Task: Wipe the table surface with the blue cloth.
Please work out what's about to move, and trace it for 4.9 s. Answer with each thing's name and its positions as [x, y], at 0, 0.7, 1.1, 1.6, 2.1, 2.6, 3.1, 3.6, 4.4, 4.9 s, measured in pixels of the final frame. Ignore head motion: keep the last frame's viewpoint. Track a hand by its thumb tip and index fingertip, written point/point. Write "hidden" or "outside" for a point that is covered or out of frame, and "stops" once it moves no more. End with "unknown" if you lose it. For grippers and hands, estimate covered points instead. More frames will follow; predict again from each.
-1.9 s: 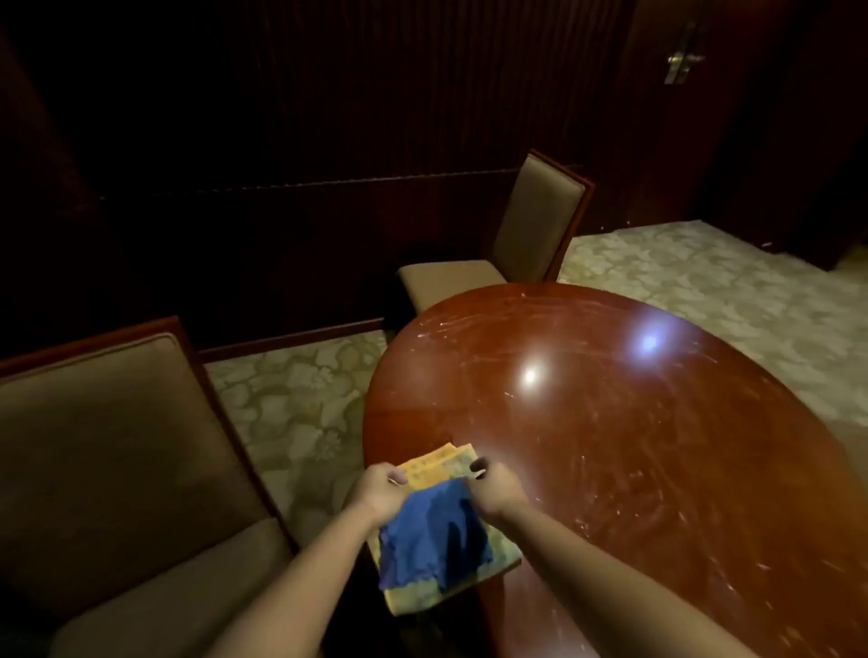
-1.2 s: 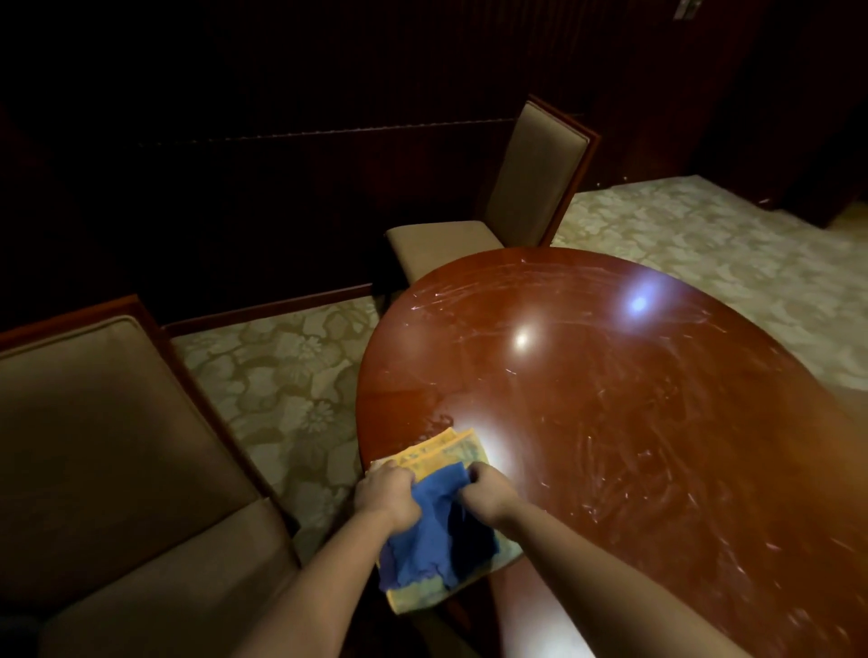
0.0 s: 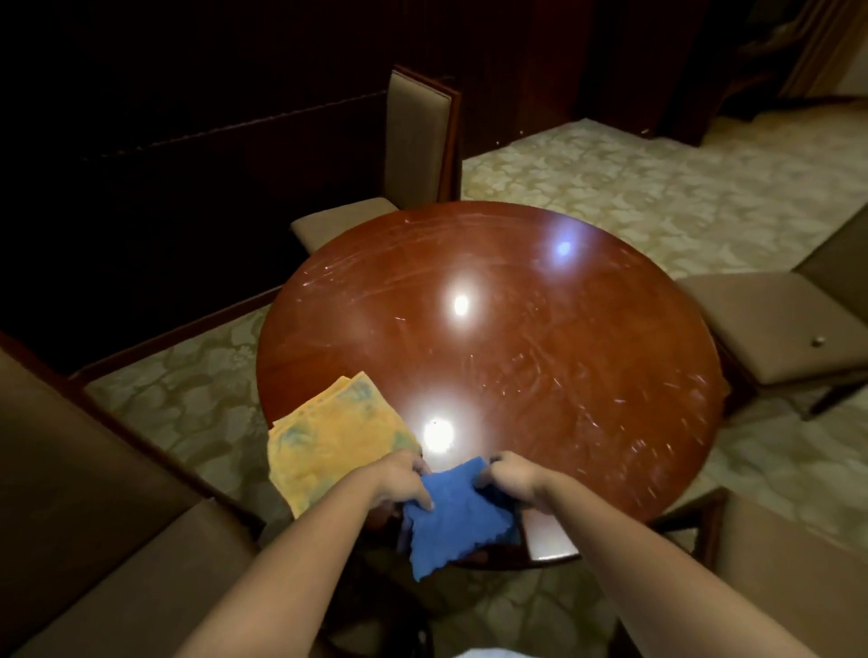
blue cloth: [454, 516] [450, 505] [452, 505] [451, 508] [454, 504] [464, 492] [469, 521] [489, 522] [530, 491] [541, 500]
left hand: [429, 507]/[427, 490] [442, 512]/[446, 472] [443, 505]/[452, 466] [445, 505]/[452, 464] [444, 497]/[455, 455] [463, 506]/[466, 466] [461, 558]/[452, 531] [489, 544]/[493, 490] [525, 507]/[535, 462] [535, 521]/[544, 474]
right hand: [478, 486]/[483, 483] [463, 484]/[459, 445] [456, 505]/[471, 472] [453, 511]/[470, 478] [455, 506]/[477, 473] [462, 498]/[480, 485] [472, 525]/[490, 483] [492, 532]/[513, 508] [526, 502]/[547, 466] [537, 515]/[559, 476]

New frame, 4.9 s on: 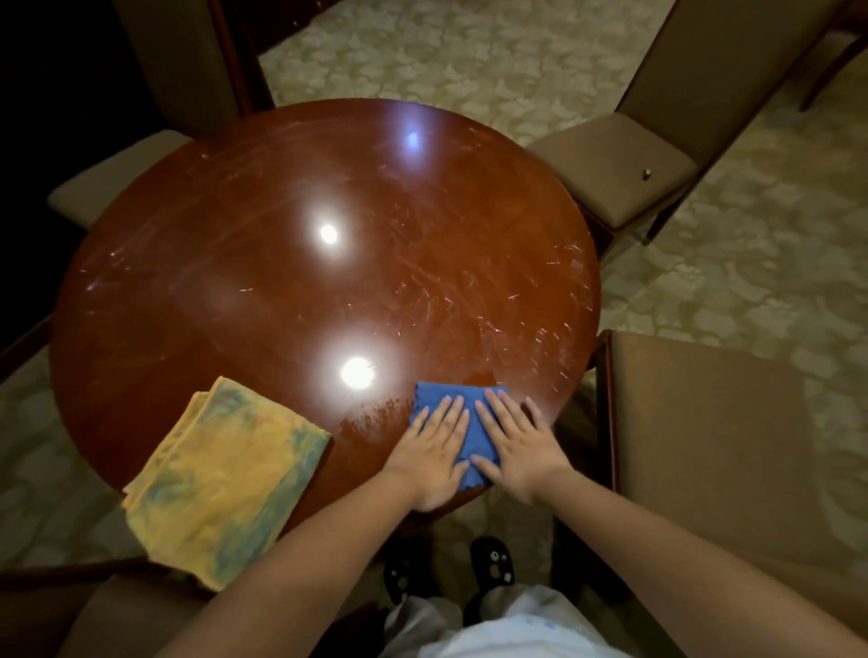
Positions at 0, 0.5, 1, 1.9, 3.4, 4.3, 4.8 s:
blue cloth: [469, 431] [479, 429] [491, 415] [516, 426] [544, 371] [537, 366] [518, 371]
left hand: [470, 453]/[464, 402] [478, 449]/[476, 399] [482, 432]/[488, 387] [500, 437]/[521, 399] [525, 384]/[543, 346] [527, 385]/[529, 343] [502, 386]/[507, 346]
right hand: [471, 454]/[478, 399] [480, 447]/[489, 393] [498, 432]/[506, 385] [527, 430]/[537, 421] [555, 376]/[561, 342] [554, 374]/[539, 335] [533, 380]/[517, 338]

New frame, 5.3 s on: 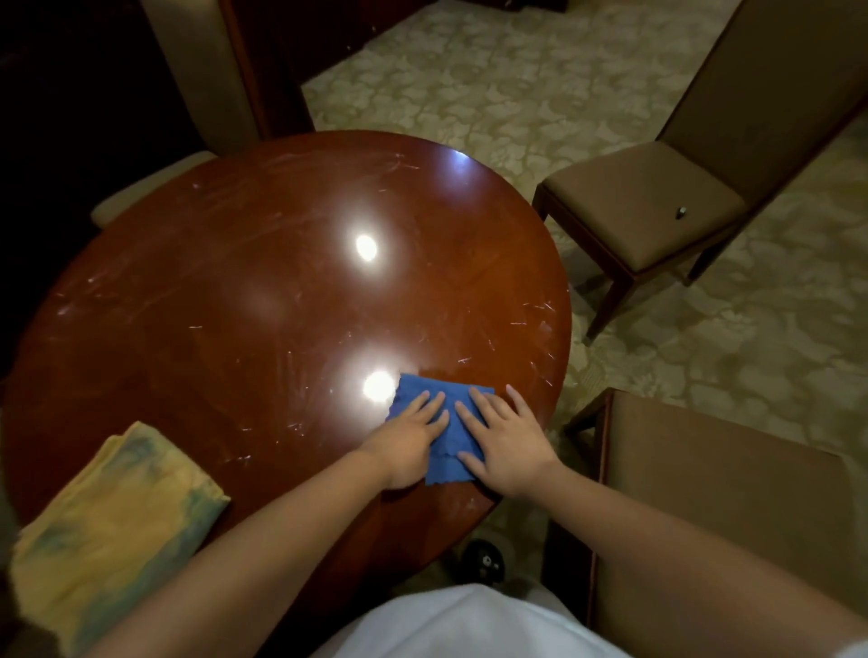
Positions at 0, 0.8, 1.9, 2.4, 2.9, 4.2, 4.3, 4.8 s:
blue cloth: [448, 427] [474, 395] [507, 428] [505, 408] [517, 336] [540, 297] [542, 295] [523, 374]
left hand: [429, 442]/[445, 400] [462, 391]/[491, 374] [495, 437]/[515, 407] [495, 417]/[514, 384] [505, 347]/[520, 321] [541, 308]/[541, 280] [540, 306]/[542, 279] [517, 387]/[528, 354]
right hand: [456, 446]/[457, 392] [478, 427]/[499, 387] [507, 462]/[522, 404] [506, 441]/[521, 386] [512, 362]/[529, 316] [547, 314]/[552, 269] [547, 314]/[557, 271] [523, 402]/[540, 348]

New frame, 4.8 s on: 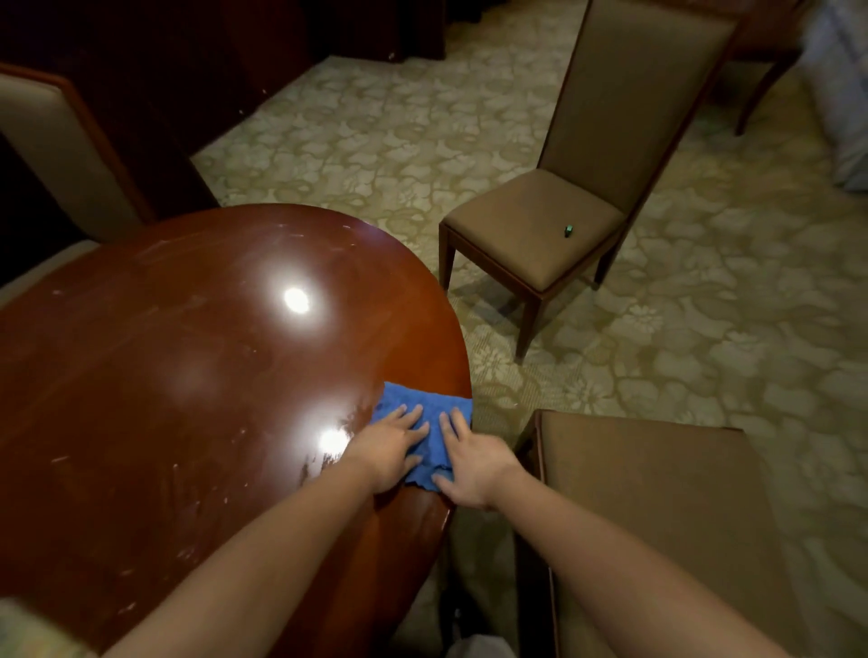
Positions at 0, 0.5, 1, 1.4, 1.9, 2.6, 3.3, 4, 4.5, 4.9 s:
blue cloth: [427, 434] [386, 550] [319, 631] [302, 567] [284, 534] [295, 528] [282, 495] [225, 641] [190, 637] [169, 612]
left hand: [423, 450]/[431, 411] [382, 577]/[391, 518] [323, 657]/[319, 610] [298, 586]/[296, 531] [279, 547]/[279, 504] [286, 545]/[295, 508] [280, 510]/[278, 470] [212, 649]/[206, 600] [182, 653]/[158, 602] [162, 626]/[127, 573]
right hand: [429, 466]/[439, 404] [394, 598]/[394, 508] [324, 650]/[325, 575] [307, 578]/[300, 513] [295, 547]/[282, 489] [296, 542]/[292, 482] [297, 504]/[274, 455] [248, 647]/[217, 594] [208, 631]/[181, 590] [195, 611]/[170, 582]

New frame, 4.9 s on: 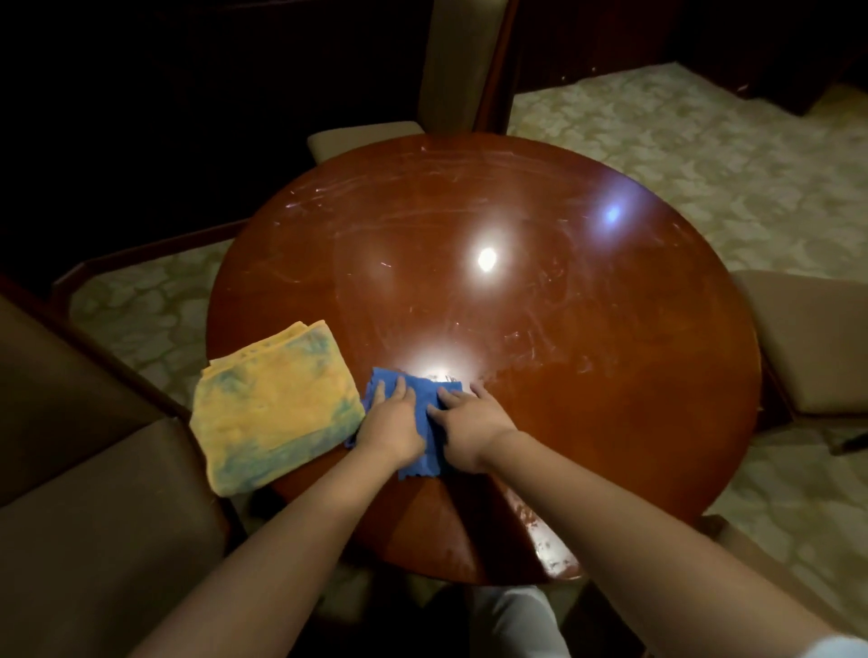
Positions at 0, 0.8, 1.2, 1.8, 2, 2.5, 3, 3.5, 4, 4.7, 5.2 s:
blue cloth: [418, 421] [432, 389] [442, 445] [469, 387] [473, 409] [491, 422] [504, 424] [511, 402] [509, 363] [506, 352] [514, 401]
left hand: [411, 425]/[405, 373] [427, 401]/[428, 352] [439, 465]/[440, 404] [467, 409]/[464, 357] [475, 425]/[475, 374] [489, 443]/[488, 387] [502, 443]/[499, 387] [513, 419]/[508, 370] [510, 385]/[503, 335] [509, 372]/[499, 322] [513, 424]/[511, 366]
right hand: [441, 435]/[424, 401] [447, 401]/[441, 363] [457, 456]/[451, 410] [483, 392]/[476, 358] [488, 408]/[492, 402] [505, 432]/[503, 400] [517, 433]/[515, 391] [512, 428]/[520, 374] [525, 381]/[518, 349] [528, 365]/[511, 328] [537, 394]/[532, 386]

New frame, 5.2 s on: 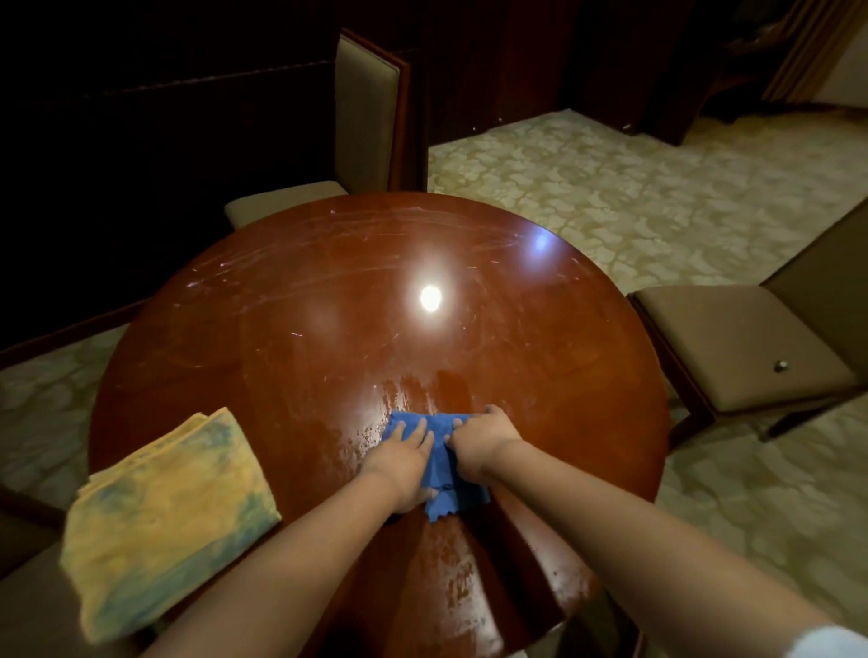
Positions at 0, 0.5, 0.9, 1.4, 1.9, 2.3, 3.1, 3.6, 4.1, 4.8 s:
blue cloth: [438, 461] [487, 434] [495, 471] [510, 413] [499, 528] [517, 553] [488, 608] [531, 509] [556, 403] [565, 387]
left hand: [439, 488]/[432, 424] [478, 461]/[478, 402] [490, 497]/[492, 437] [504, 439]/[505, 385] [487, 562]/[500, 491] [506, 592]/[519, 515] outside/[495, 562] [529, 543]/[533, 467] [556, 428]/[554, 373] [572, 412]/[560, 361]
right hand: [459, 451]/[456, 441] [515, 423]/[498, 421] [522, 467]/[515, 455] [537, 433]/[520, 389] [517, 551]/[514, 499] [530, 578]/[533, 521] outside/[515, 631] [546, 527]/[547, 471] [566, 413]/[568, 378] [573, 396]/[572, 362]

